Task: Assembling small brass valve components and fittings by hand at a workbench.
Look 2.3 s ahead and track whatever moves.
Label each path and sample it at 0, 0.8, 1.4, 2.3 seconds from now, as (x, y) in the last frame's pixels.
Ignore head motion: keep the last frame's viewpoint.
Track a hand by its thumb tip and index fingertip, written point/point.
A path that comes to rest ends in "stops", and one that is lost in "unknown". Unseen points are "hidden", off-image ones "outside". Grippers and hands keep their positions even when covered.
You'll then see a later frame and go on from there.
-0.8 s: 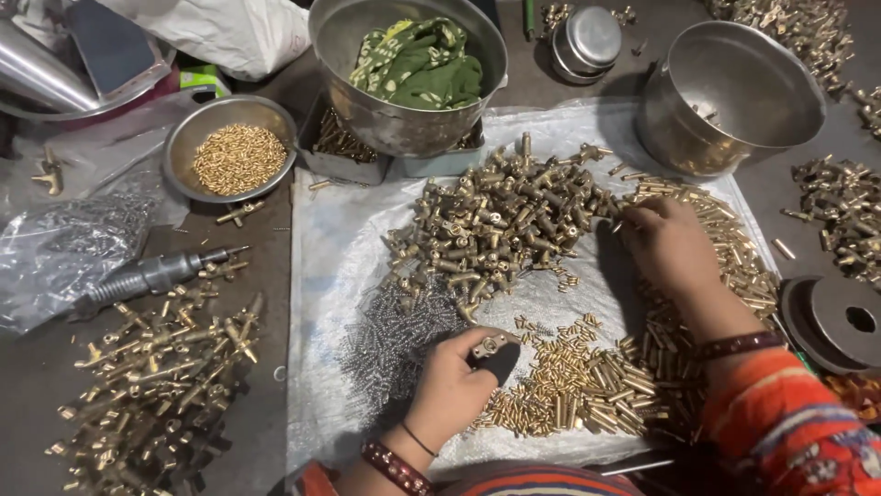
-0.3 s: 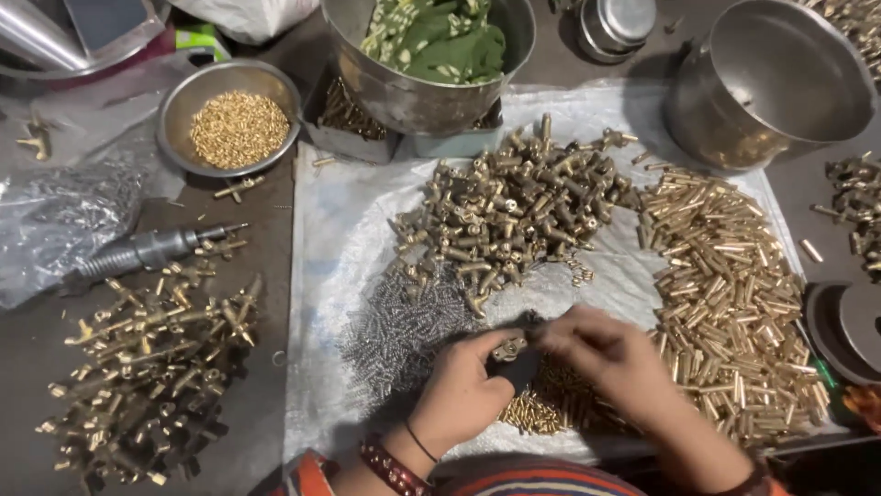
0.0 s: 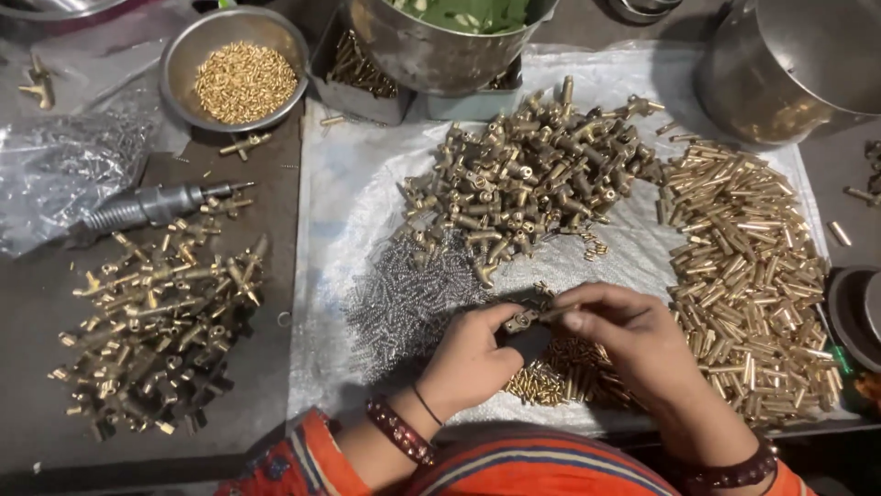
brass valve body: (520, 322) (527, 333) (498, 353) (491, 338)
small brass pin: (553, 314) (537, 315) (614, 270) hidden
left hand: (517, 347)/(532, 314) (529, 352)/(541, 334) (521, 314)/(534, 340) (490, 286)/(515, 313)
right hand: (565, 324)/(554, 308) (553, 319)/(543, 304) (588, 286)/(585, 272) (532, 332)/(532, 313)

